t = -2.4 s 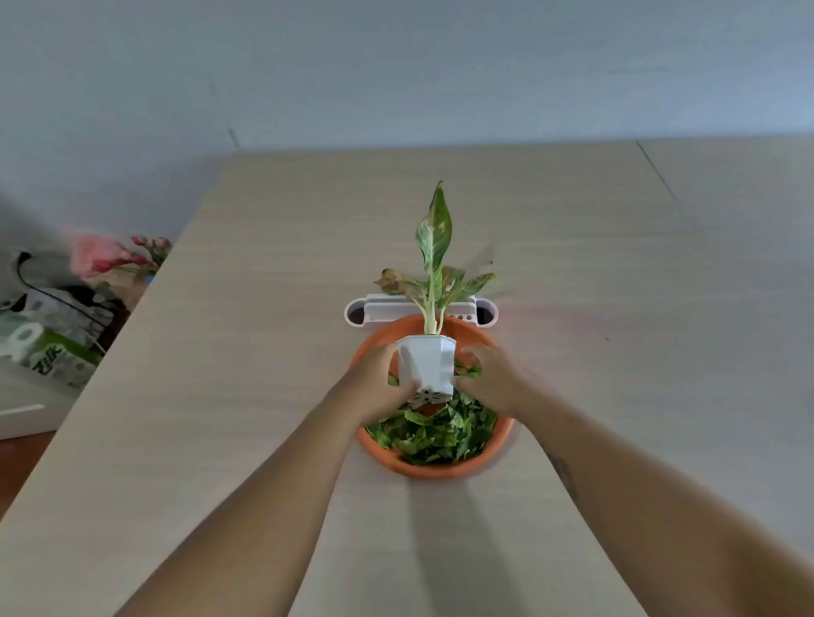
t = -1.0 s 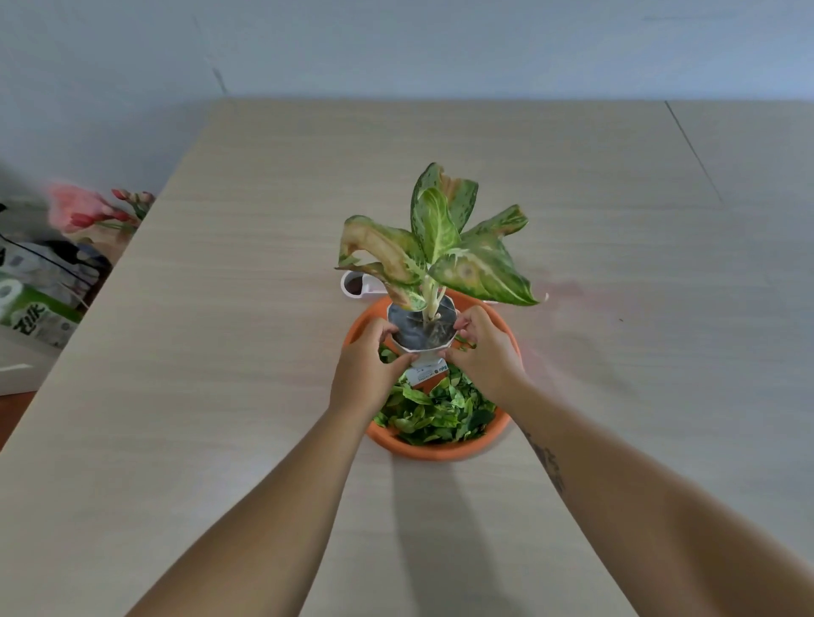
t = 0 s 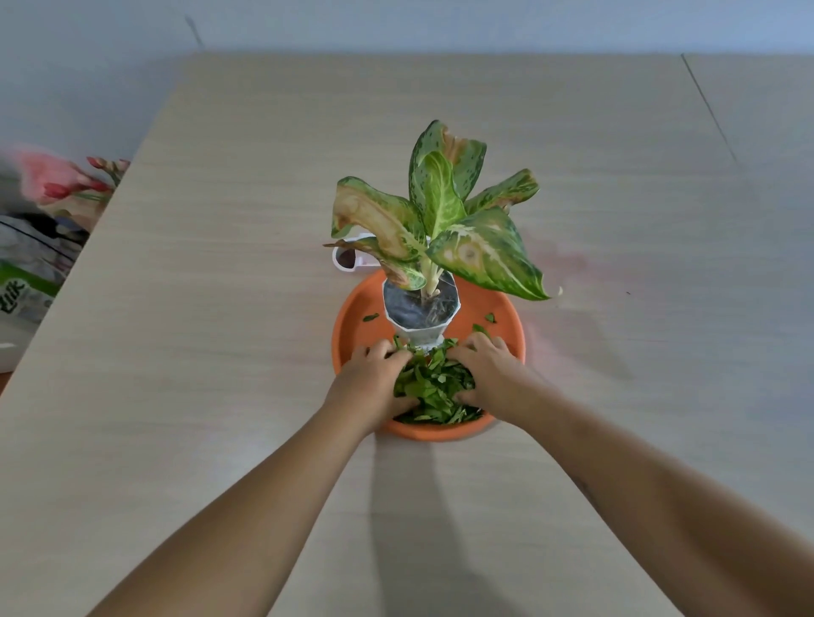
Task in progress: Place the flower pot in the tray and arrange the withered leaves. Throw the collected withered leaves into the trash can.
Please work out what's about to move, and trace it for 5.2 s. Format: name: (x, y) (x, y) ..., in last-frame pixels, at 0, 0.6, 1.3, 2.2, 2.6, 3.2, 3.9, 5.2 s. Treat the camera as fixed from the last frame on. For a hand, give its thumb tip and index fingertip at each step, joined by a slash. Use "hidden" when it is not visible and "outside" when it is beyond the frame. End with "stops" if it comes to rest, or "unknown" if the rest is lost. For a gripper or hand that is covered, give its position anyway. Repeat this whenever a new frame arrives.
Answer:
small bunch of green leaves: hidden (418, 373) (408, 348) (466, 414) (630, 564) outside outside hidden
bunch of green leaves: hidden (454, 371) (467, 347) (537, 432) outside outside outside hidden
left hand: (419, 400)/(412, 355) (425, 386)/(413, 345) (404, 349)/(402, 342) (461, 407)/(463, 397) (624, 556)/(627, 540) outside outside outside
right hand: (455, 396)/(447, 354) (450, 393)/(445, 347) (468, 359)/(471, 360) (539, 434)/(538, 419) outside outside outside outside

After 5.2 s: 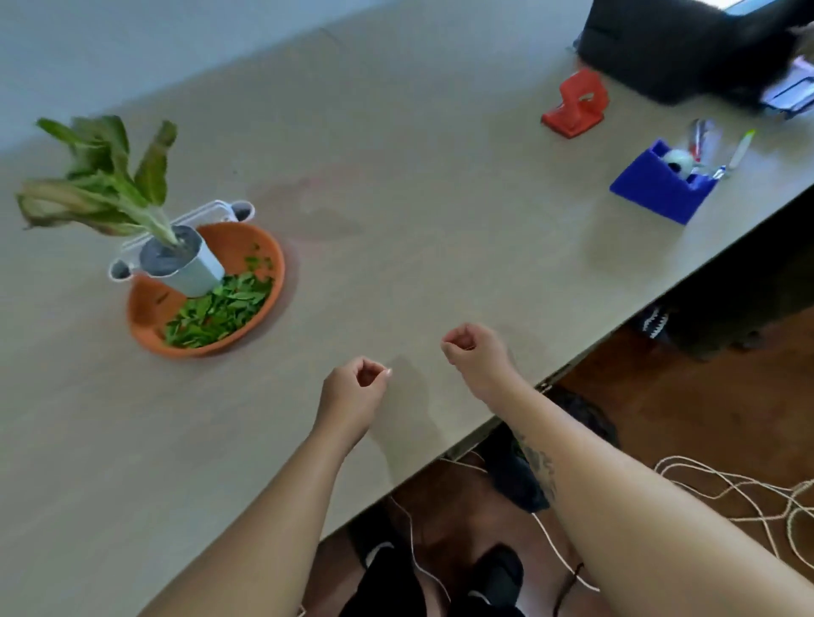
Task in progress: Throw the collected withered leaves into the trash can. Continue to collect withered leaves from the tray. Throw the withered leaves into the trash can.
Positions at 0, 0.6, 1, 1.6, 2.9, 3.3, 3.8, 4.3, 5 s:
bunch of green leaves with one broad leaf: hidden hidden hidden (187, 325) (158, 318) (155, 319) (188, 313) (316, 323) (574, 411)
bunch of green leaves: hidden hidden hidden (201, 307) (180, 274) (181, 283) (221, 282) (366, 295) (643, 407)
left hand: (388, 369)/(386, 377) (240, 398)/(243, 393) (179, 367)/(183, 358) (199, 342)/(183, 306) (162, 303)/(166, 306) (161, 302)/(167, 303) (192, 298)/(198, 295) (324, 307)/(329, 308) (595, 405)/(590, 402)
right hand: (445, 345)/(444, 345) (360, 376)/(357, 381) (251, 321)/(250, 325) (211, 330)/(193, 298) (192, 279)/(183, 278) (191, 283)/(185, 283) (237, 284)/(229, 282) (378, 296)/(372, 291) (640, 410)/(640, 403)

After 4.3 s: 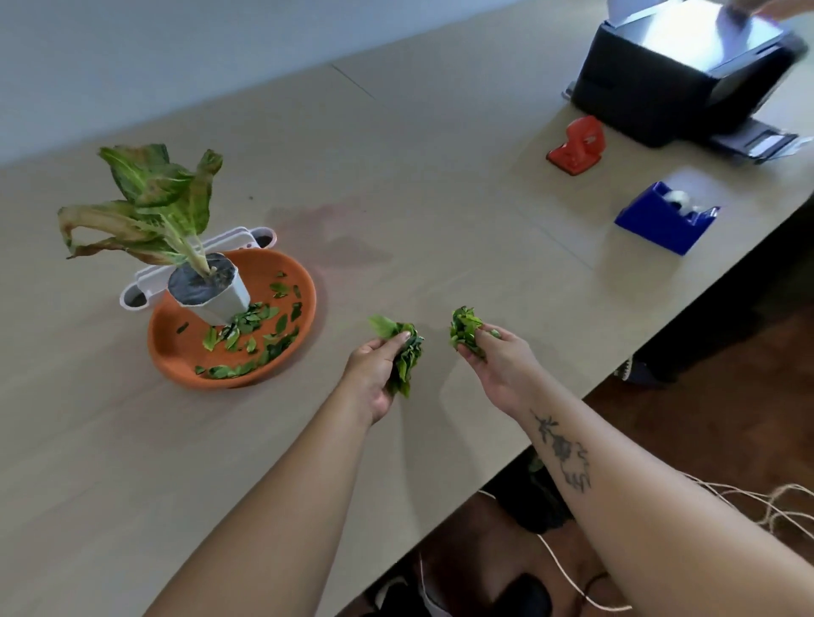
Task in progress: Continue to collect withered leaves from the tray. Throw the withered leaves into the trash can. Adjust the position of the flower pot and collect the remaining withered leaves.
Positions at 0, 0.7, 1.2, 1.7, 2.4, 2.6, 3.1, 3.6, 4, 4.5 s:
bunch of green leaves with one broad leaf: (402, 354) (653, 451) (621, 467) (584, 468) (646, 484) (646, 484) hidden hidden hidden hidden
bunch of green leaves: (466, 329) (726, 449) (658, 474) (606, 465) (656, 478) (656, 478) hidden hidden hidden hidden
left hand: (411, 337)/(412, 338) (676, 445)/(665, 441) (629, 466)/(631, 469) (585, 449)/(575, 453) (674, 425)/(676, 429) (658, 403)/(658, 405) (431, 348)/(433, 351) (234, 343)/(238, 347) (224, 336)/(212, 331) (245, 340)/(227, 315)
right hand: (471, 330)/(465, 325) (716, 451)/(717, 444) (658, 479)/(654, 474) (613, 469)/(608, 466) (716, 440)/(719, 438) (692, 415)/(695, 411) (476, 344)/(476, 340) (296, 325)/(288, 324) (287, 298)/(280, 288) (275, 306)/(270, 291)

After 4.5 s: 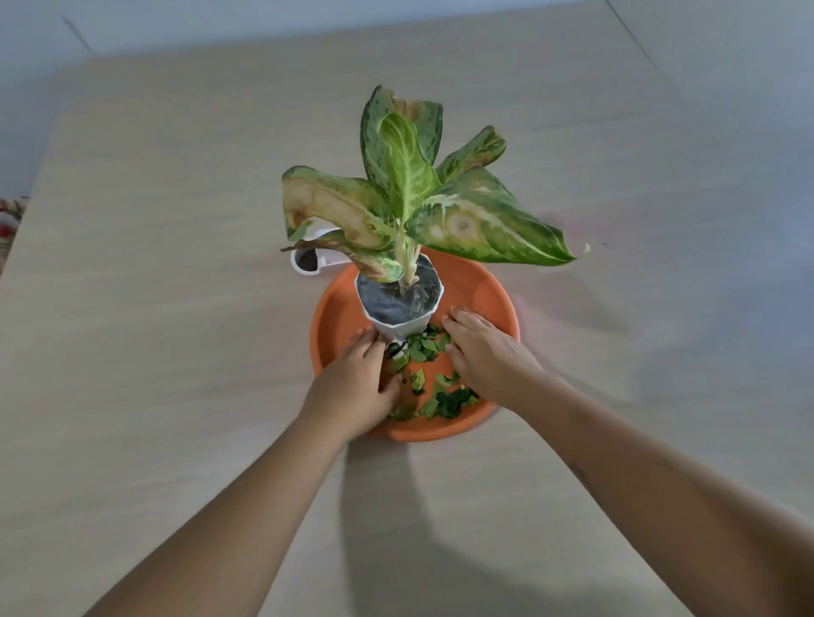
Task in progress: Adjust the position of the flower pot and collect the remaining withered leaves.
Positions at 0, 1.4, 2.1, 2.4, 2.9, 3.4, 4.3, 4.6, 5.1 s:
leafy plant in white pot: (399, 293) (397, 266) (400, 271) (402, 263) (405, 261) (401, 278) (399, 298) stops
small bunch of green leaves: hidden hidden hidden hidden hidden (388, 399) (407, 386) stops
left hand: (401, 371)/(388, 326) (399, 278)/(367, 251) (402, 289)/(371, 255) (401, 280)/(374, 246) (402, 274)/(374, 242) (401, 299)/(377, 259) (421, 405)/(405, 346) (418, 420)/(399, 364) (409, 408)/(405, 371)
right hand: (449, 343)/(444, 313) (387, 381)/(379, 346) (400, 364)/(407, 328) (390, 404)/(376, 369) (365, 378)/(365, 335) (400, 403)/(394, 359) (433, 416)/(430, 358) (440, 419)/(437, 363) (431, 412)/(421, 362)

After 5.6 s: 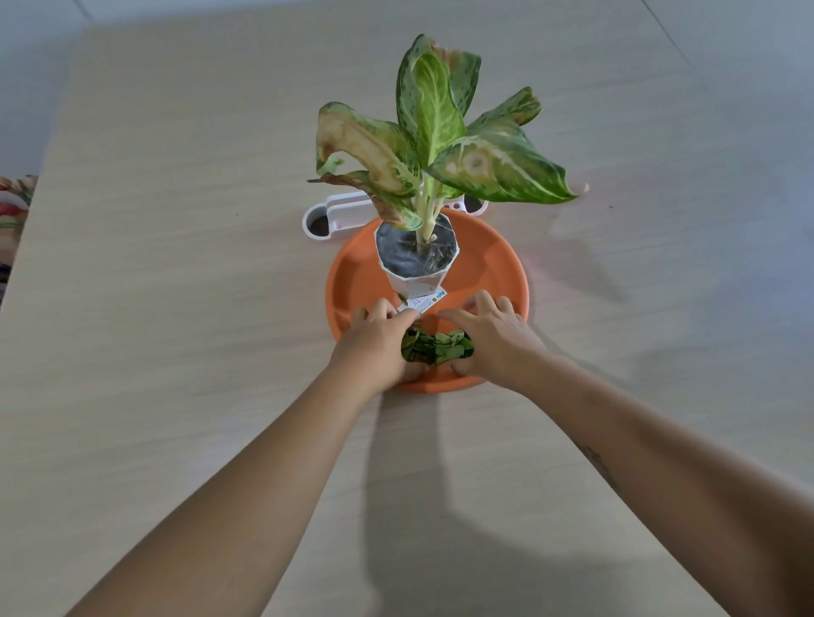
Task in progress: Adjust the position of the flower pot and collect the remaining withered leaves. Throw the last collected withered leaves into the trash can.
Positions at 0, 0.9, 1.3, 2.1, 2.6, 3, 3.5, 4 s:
small bunch of green leaves: (418, 345) (416, 333) (404, 315) (447, 342) (680, 460) outside outside outside
small bunch of green leaves: (454, 345) (450, 331) (462, 308) (531, 355) (774, 497) outside outside outside
left hand: (423, 362)/(419, 314) (410, 344)/(419, 332) (405, 319)/(406, 312) (448, 341)/(450, 335) (650, 443)/(656, 440) outside outside outside
right hand: (450, 361)/(440, 311) (455, 336)/(452, 329) (460, 303)/(458, 304) (522, 341)/(522, 341) (741, 468)/(755, 470) outside outside outside

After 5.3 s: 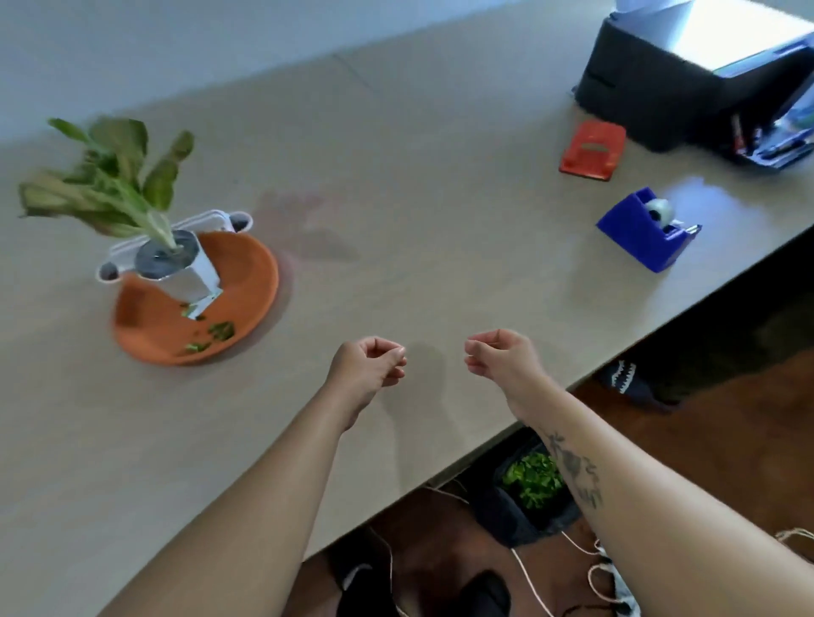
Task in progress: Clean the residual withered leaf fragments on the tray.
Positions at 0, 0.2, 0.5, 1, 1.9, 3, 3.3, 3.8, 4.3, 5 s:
pinch of green leaf fragments: (196, 346) (196, 346) hidden hidden (174, 355) (177, 352) (186, 343) (157, 337) (127, 331) (173, 338)
pinch of green leaf fragments: (221, 331) (221, 331) (221, 331) (221, 331) (221, 331) (182, 341) (190, 328) (199, 333) (181, 311) hidden
left hand: (399, 351)/(400, 356) (279, 346)/(283, 349) (139, 326)/(146, 320) (176, 334)/(156, 311) (178, 352)/(162, 332) (160, 353)/(168, 347) (174, 351)/(178, 342) (170, 352)/(178, 348) (122, 330)/(118, 327) (157, 336)/(165, 335)
right hand: (466, 346)/(469, 347) (358, 335)/(354, 335) (226, 330)/(225, 304) (237, 355)/(252, 319) (203, 324)/(196, 304) (189, 334)/(188, 342) (200, 315)/(194, 322) (199, 339)/(194, 337) (180, 306)/(180, 307) unknown

